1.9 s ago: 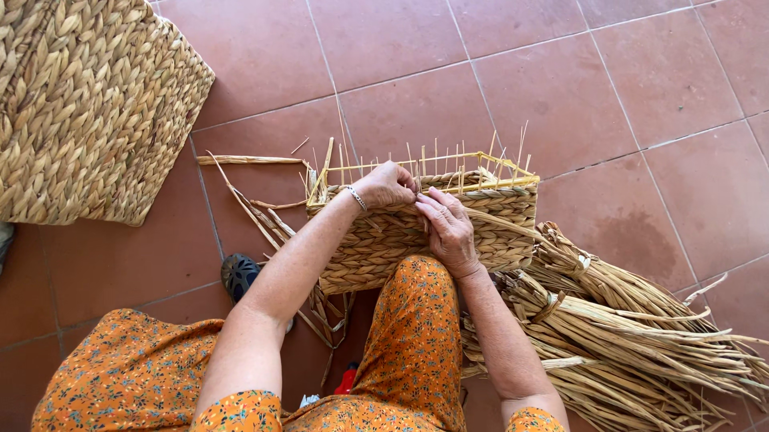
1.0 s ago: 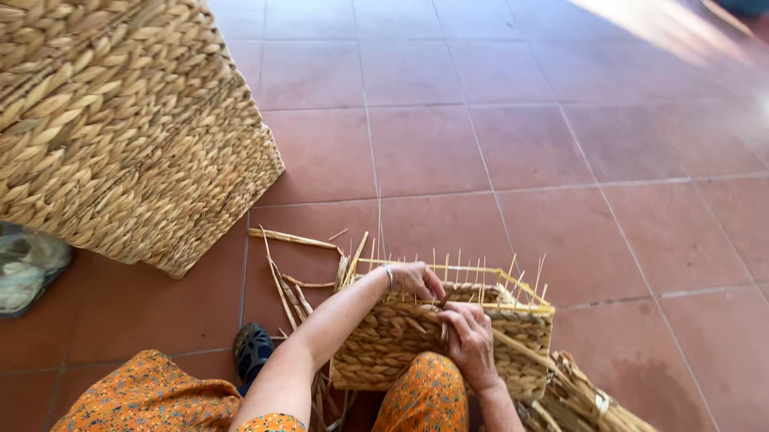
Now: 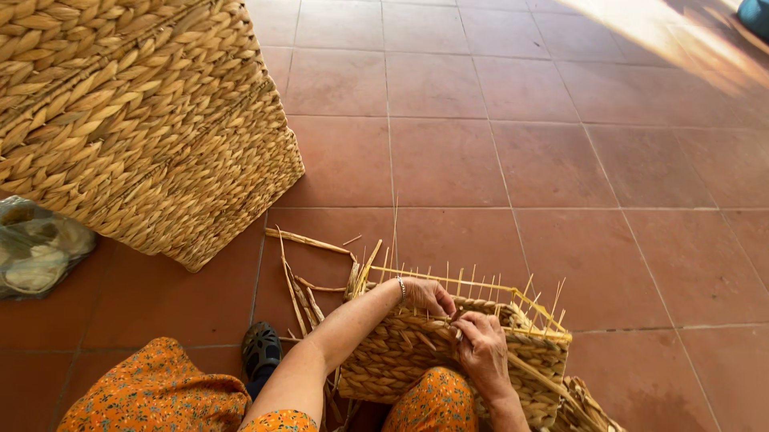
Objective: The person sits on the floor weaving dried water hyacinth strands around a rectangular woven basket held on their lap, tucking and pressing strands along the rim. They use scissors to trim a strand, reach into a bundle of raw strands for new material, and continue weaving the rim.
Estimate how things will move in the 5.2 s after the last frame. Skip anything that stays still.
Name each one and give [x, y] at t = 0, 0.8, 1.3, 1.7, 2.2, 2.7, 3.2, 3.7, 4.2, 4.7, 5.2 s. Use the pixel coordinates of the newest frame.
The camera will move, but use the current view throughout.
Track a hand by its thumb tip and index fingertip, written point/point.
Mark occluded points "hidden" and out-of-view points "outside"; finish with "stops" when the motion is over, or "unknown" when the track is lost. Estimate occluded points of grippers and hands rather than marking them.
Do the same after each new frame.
unfinished rectangular woven basket: [449, 353] [446, 348] [446, 351] [442, 348] [441, 348] [437, 345] [433, 346] [430, 346] [430, 343] [434, 339] [439, 340]
dried hyacinth strand with hooked tip: [454, 319] [406, 298] [458, 293] [449, 256] [470, 279] [488, 319] [473, 331] [463, 344] [471, 336] [491, 318] [497, 308]
long pale dried hyacinth strand: [537, 376] [534, 384] [533, 383] [528, 391] [526, 390] [534, 402] [527, 408] [526, 410] [530, 405] [531, 398] [525, 397]
left hand: [451, 323]/[456, 323] [377, 261]/[371, 248] [448, 318]/[438, 323] [448, 281]/[437, 287] [451, 313]/[447, 313] [469, 321]/[470, 318] [468, 329]/[470, 327] [469, 339]/[459, 335] [474, 331]/[463, 327] [491, 311]/[469, 314] [388, 319]/[381, 297]
right hand: [457, 331]/[457, 322] [442, 346]/[450, 331] [438, 354]/[450, 330] [443, 348]/[444, 330] [444, 346]/[436, 326] [468, 357]/[475, 332] [467, 356]/[467, 333] [464, 353]/[469, 341] [470, 346]/[478, 339] [475, 327]/[478, 321] [473, 331]/[472, 330]

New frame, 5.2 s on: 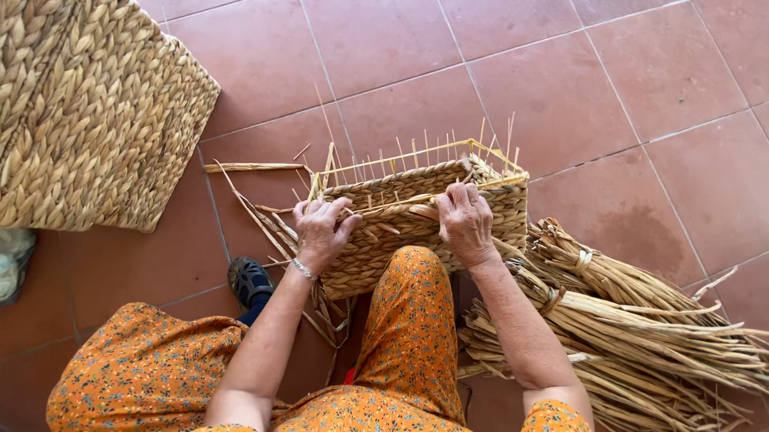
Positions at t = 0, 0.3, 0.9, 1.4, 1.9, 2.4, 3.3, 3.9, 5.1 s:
unfinished rectangular woven basket: [416, 221] [419, 219] [395, 211] [396, 201] [394, 209] [393, 204] [389, 205] stops
dried hyacinth strand with hooked tip: [464, 174] [469, 179] [415, 173] [450, 194] [443, 173] [468, 197] [488, 203] [505, 197] [514, 196]
long pale dried hyacinth strand: [502, 246] [433, 211] [474, 223] [443, 202] [444, 212] [444, 212] [417, 188] [423, 206] [441, 198]
left hand: [363, 217]/[350, 199] [366, 205]/[353, 208] [334, 185]/[325, 186] [336, 172]/[325, 175] [331, 178]/[323, 183] [377, 175]/[378, 169] [396, 196]/[411, 180] [402, 187]/[405, 178] [415, 183]/[425, 174]
right hand: [445, 203]/[444, 202] [449, 196]/[445, 197] [402, 196]/[395, 192] [483, 220]/[495, 224] [472, 182]/[463, 185] [511, 219]/[504, 221] [426, 185]/[430, 181] [416, 175]/[426, 171] [443, 189]/[451, 184]

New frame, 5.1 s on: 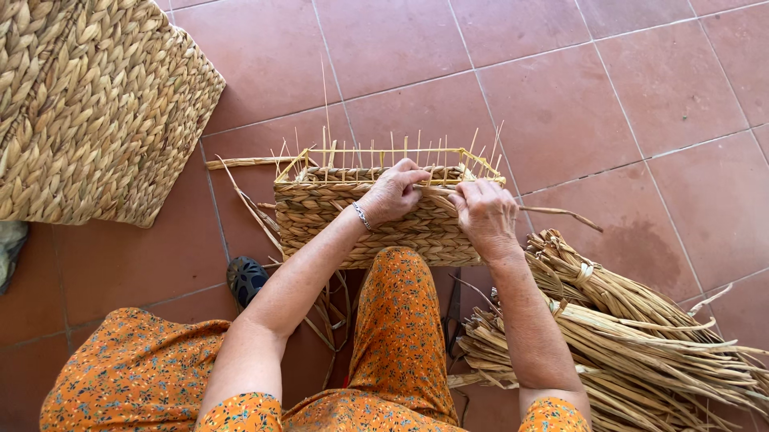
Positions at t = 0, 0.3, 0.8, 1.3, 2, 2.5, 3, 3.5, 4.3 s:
unfinished rectangular woven basket: [389, 210] [389, 211] [385, 211] [380, 211] [377, 219] stops
dried hyacinth strand with hooked tip: [519, 208] [512, 198] [496, 206] [469, 203] [455, 219] [444, 216] [448, 218] [494, 239] [452, 215]
long pale dried hyacinth strand: [447, 206] [457, 222] [439, 204] [459, 225] [453, 240] [561, 251] [527, 252] [503, 265] [535, 239]
left hand: [419, 189]/[430, 180] [432, 198]/[427, 191] [419, 184]/[421, 183] [417, 177]/[414, 185] [414, 187]/[418, 172] [423, 206]/[439, 199] [427, 206]/[430, 200] [432, 195]/[429, 190] [435, 212]/[453, 202]
right hand: [448, 196]/[456, 192] [449, 180]/[455, 179] [433, 185]/[451, 191] [471, 208]/[492, 217] [460, 227]/[478, 224] [455, 216]/[462, 213] [446, 203]/[465, 205] [444, 218]/[455, 227] [465, 206]/[475, 203]

